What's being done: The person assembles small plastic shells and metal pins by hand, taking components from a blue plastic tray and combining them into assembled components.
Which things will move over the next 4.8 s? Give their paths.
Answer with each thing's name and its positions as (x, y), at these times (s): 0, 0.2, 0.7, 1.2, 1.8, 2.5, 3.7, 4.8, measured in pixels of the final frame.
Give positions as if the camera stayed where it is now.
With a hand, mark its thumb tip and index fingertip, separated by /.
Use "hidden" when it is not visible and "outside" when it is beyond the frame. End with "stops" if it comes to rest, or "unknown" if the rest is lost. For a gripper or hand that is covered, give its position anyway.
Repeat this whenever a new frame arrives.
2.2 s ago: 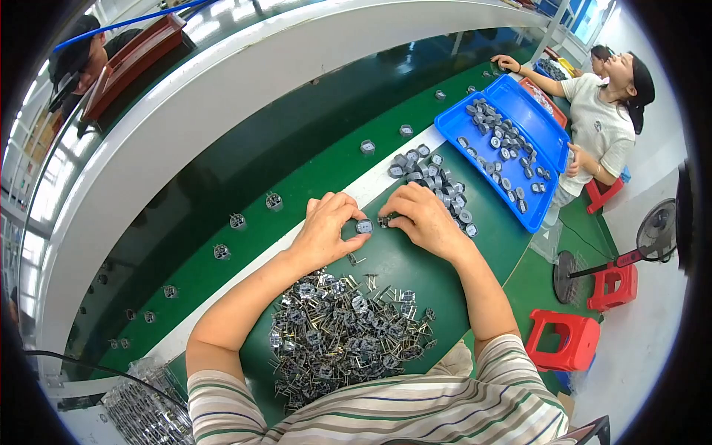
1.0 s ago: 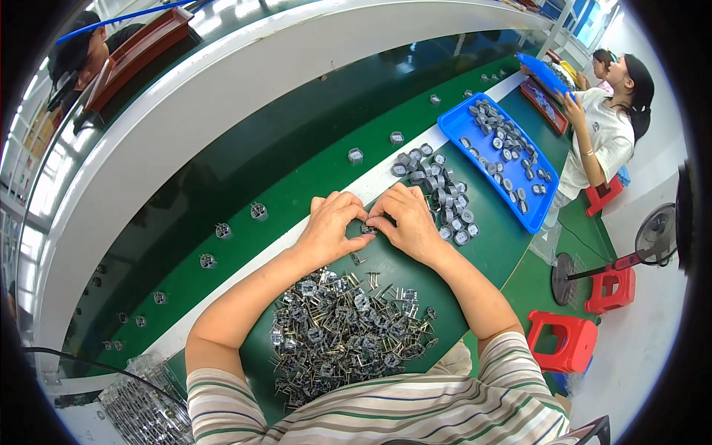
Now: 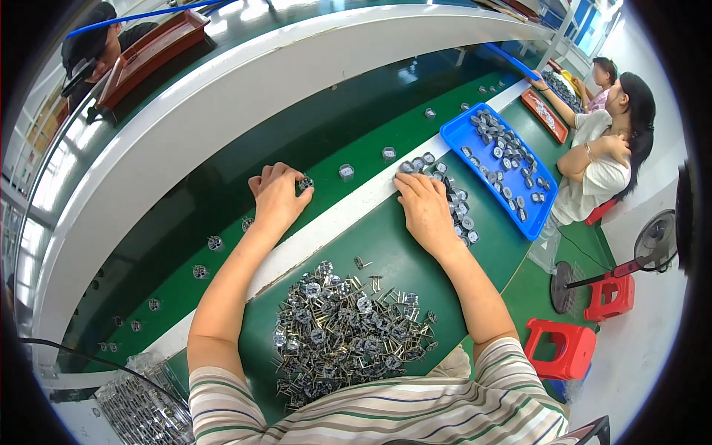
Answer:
gray plastic shell: (305, 184) (296, 190) (267, 210) (231, 238) stops
metal pin insert: (305, 181) (295, 188) (267, 209) (231, 237) stops
gray plastic shell: (346, 171) (346, 171) (358, 194) (372, 221) (368, 221) (372, 230) (315, 183) (294, 200)
metal pin insert: hidden hidden hidden hidden (405, 218) (375, 228) (317, 181) (294, 198)
gray plastic shell: (388, 154) (388, 154) (388, 154) (388, 154) (388, 154) (388, 154) (388, 154) (375, 227)
metal pin insert: hidden hidden hidden hidden hidden hidden (377, 271) (374, 226)
left hand: (308, 195)/(299, 178) (326, 194)/(336, 165) (336, 195)/(336, 183) (370, 232)/(368, 211) (368, 234)/(367, 215) (369, 242)/(366, 222) (314, 193)/(307, 180) (369, 240)/(365, 221)
right hand: (404, 199)/(399, 180) (404, 207)/(398, 189) (398, 199)/(398, 187) (404, 215)/(405, 203) (398, 231)/(400, 225) (381, 224)/(385, 222) (377, 278)/(370, 270) (373, 225)/(377, 220)

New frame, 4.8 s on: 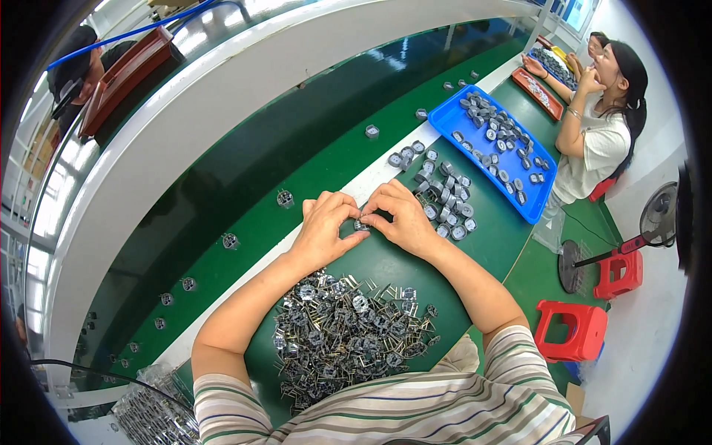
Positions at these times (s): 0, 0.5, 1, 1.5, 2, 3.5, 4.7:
gray plastic shell: (360, 226) (351, 215) (281, 240) (222, 261) stops
metal pin insert: (362, 224) (352, 212) (285, 237) (222, 260) stops
gray plastic shell: hidden hidden (383, 205) (355, 219) (357, 222) (355, 230) hidden
metal pin insert: hidden hidden hidden (350, 307) hidden (354, 228) hidden
left hand: (363, 237)/(357, 217) (355, 224)/(349, 207) (357, 218)/(357, 186) (366, 230)/(364, 210) (364, 232)/(356, 213) (363, 240)/(355, 220) (318, 194)/(316, 176)
right hand: (366, 221)/(369, 216) (383, 205)/(386, 197) (388, 211)/(384, 200) (368, 303)/(360, 291) (368, 244)/(374, 240) (366, 224)/(370, 220) (378, 235)/(383, 232)

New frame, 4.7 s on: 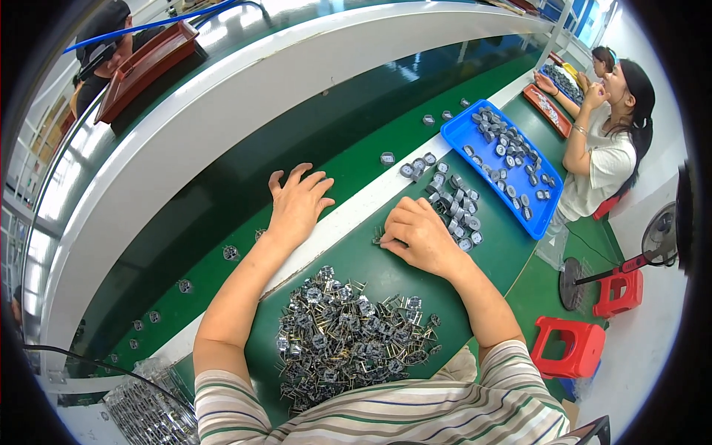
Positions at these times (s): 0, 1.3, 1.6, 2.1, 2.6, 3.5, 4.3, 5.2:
gray plastic shell: hidden (364, 237) (329, 203) hidden hidden (264, 240) stops
metal pin insert: (378, 238) (363, 236) (329, 201) hidden hidden (264, 239) stops
gray plastic shell: (387, 158) (387, 158) (387, 158) (387, 158) (383, 182) (376, 222) (369, 213) (376, 210)
handful of metal pin inserts: hidden hidden hidden hidden (371, 282) (390, 265) stops
left hand: (329, 200)/(328, 182) (370, 246)/(362, 228) (335, 208)/(323, 196) (344, 208)/(353, 182) (347, 194)/(351, 180) (374, 235)/(378, 216) (371, 223)/(373, 201) (380, 217)/(376, 198)
right hand: (387, 244)/(391, 241) (373, 232)/(374, 224) (407, 199)/(411, 173) (356, 349)/(325, 320) (369, 303)/(356, 279) (396, 234)/(392, 225) (387, 233)/(386, 227) (384, 228)/(391, 220)

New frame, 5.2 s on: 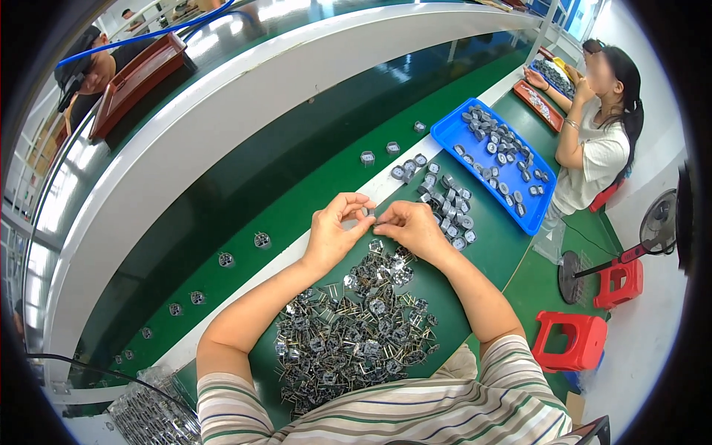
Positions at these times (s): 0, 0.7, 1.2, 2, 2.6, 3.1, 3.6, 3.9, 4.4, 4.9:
gray plastic shell: (366, 212) (366, 223) (366, 215) (366, 225) (366, 228) (340, 204) (304, 201) (279, 199) stops
metal pin insert: hidden hidden (389, 227) (380, 223) (366, 226) (340, 202) (303, 199) (279, 197) stops
gray plastic shell: (367, 158) (367, 158) (367, 158) (367, 158) (367, 158) (337, 177) (317, 191) (359, 217) (365, 226) (369, 232)
left hand: (372, 219)/(367, 200) (369, 230)/(372, 218) (368, 220)/(369, 206) (366, 232)/(363, 210) (372, 238)/(363, 219) (347, 213)/(341, 198) (318, 202)/(317, 185) (359, 225)/(355, 210) (367, 236)/(362, 218) (372, 243)/(368, 227)
right hand: (376, 229)/(384, 221) (392, 222)/(394, 217) (396, 237)/(386, 225) (384, 221)/(388, 216) (374, 224)/(379, 219) (397, 241)/(384, 231) (391, 227)/(387, 216) (394, 247)/(388, 234) (399, 225)/(396, 214) (396, 219)/(397, 213)

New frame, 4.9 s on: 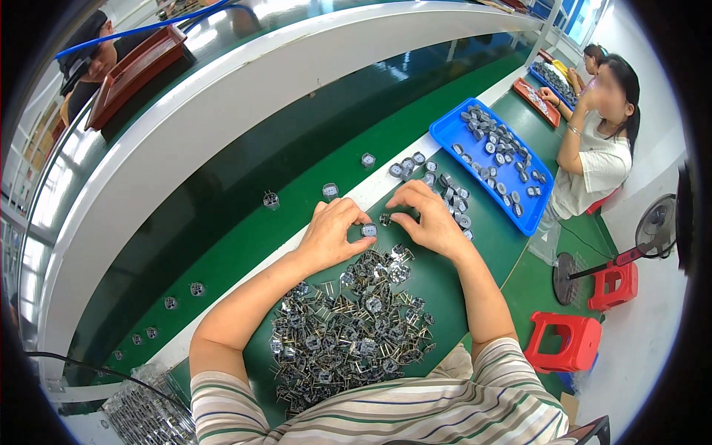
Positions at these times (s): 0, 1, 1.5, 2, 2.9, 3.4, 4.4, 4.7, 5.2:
gray plastic shell: (368, 230) (363, 230) (297, 185) (292, 192) (280, 210) stops
metal pin insert: (385, 220) (361, 229) (297, 183) (292, 190) (280, 209) stops
gray plastic shell: (329, 190) (329, 190) (329, 190) (316, 207) (367, 229) (362, 234) (298, 205) (279, 196) (279, 196)
metal pin insert: hidden hidden (372, 257) (388, 228) (378, 230) (363, 232) (297, 203) (278, 194) (278, 194)
gray plastic shell: (367, 160) (367, 160) (367, 160) (367, 160) (367, 160) (367, 160) (315, 205) (336, 206) (367, 233)
left hand: (370, 241)/(365, 225) (370, 239)/(364, 222) (305, 194)/(294, 182) (315, 211)/(316, 202) (366, 240)/(360, 220) (368, 243)/(361, 224) (307, 212)/(309, 196) (332, 214)/(334, 196) (365, 242)/(361, 221)
right hand: (394, 217)/(395, 211) (379, 229)/(378, 216) (381, 260)/(378, 251) (393, 221)/(391, 217) (377, 224)/(382, 218) (369, 229)/(374, 224) (382, 225)/(379, 219) (396, 228)/(385, 222) (386, 226)/(387, 222)

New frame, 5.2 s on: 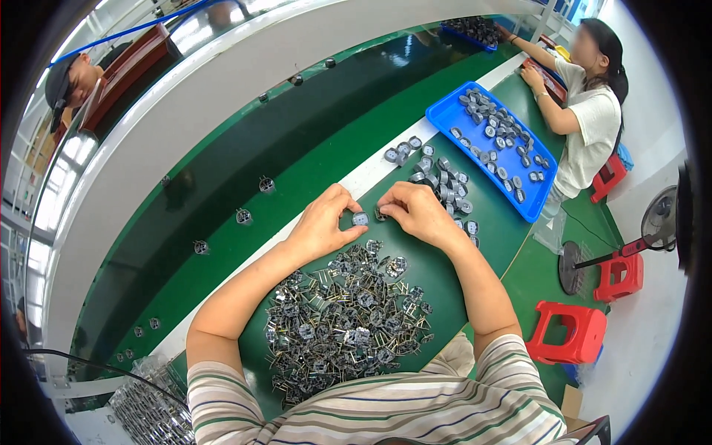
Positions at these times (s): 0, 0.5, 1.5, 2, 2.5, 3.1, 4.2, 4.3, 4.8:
gray plastic shell: (359, 219) (357, 221) (360, 223) (305, 178) (269, 209) stops
metal pin insert: (380, 214) (359, 220) (360, 222) (305, 176) (269, 206) stops
handful of gray plastic shells: (403, 150) (403, 150) (403, 150) (403, 150) (398, 153) (377, 195) (344, 202) (344, 205) (349, 208)
metal pin insert: hidden hidden hidden hidden hidden hidden (403, 197) (397, 201) (367, 234)
left hand: (361, 229)/(356, 208) (365, 232)/(355, 213) (364, 234)/(358, 214) (310, 187)/(301, 167) (355, 213)/(353, 181) (368, 225)/(352, 165) (352, 217)/(352, 180) (349, 219)/(348, 187) (356, 219)/(352, 200)
right hand: (382, 212)/(383, 208) (363, 216)/(366, 209) (362, 217)/(365, 210) (438, 232)/(435, 213) (398, 170)/(399, 145) (382, 212)/(366, 198) (414, 193)/(413, 192) (407, 196)/(405, 191) (368, 230)/(371, 227)

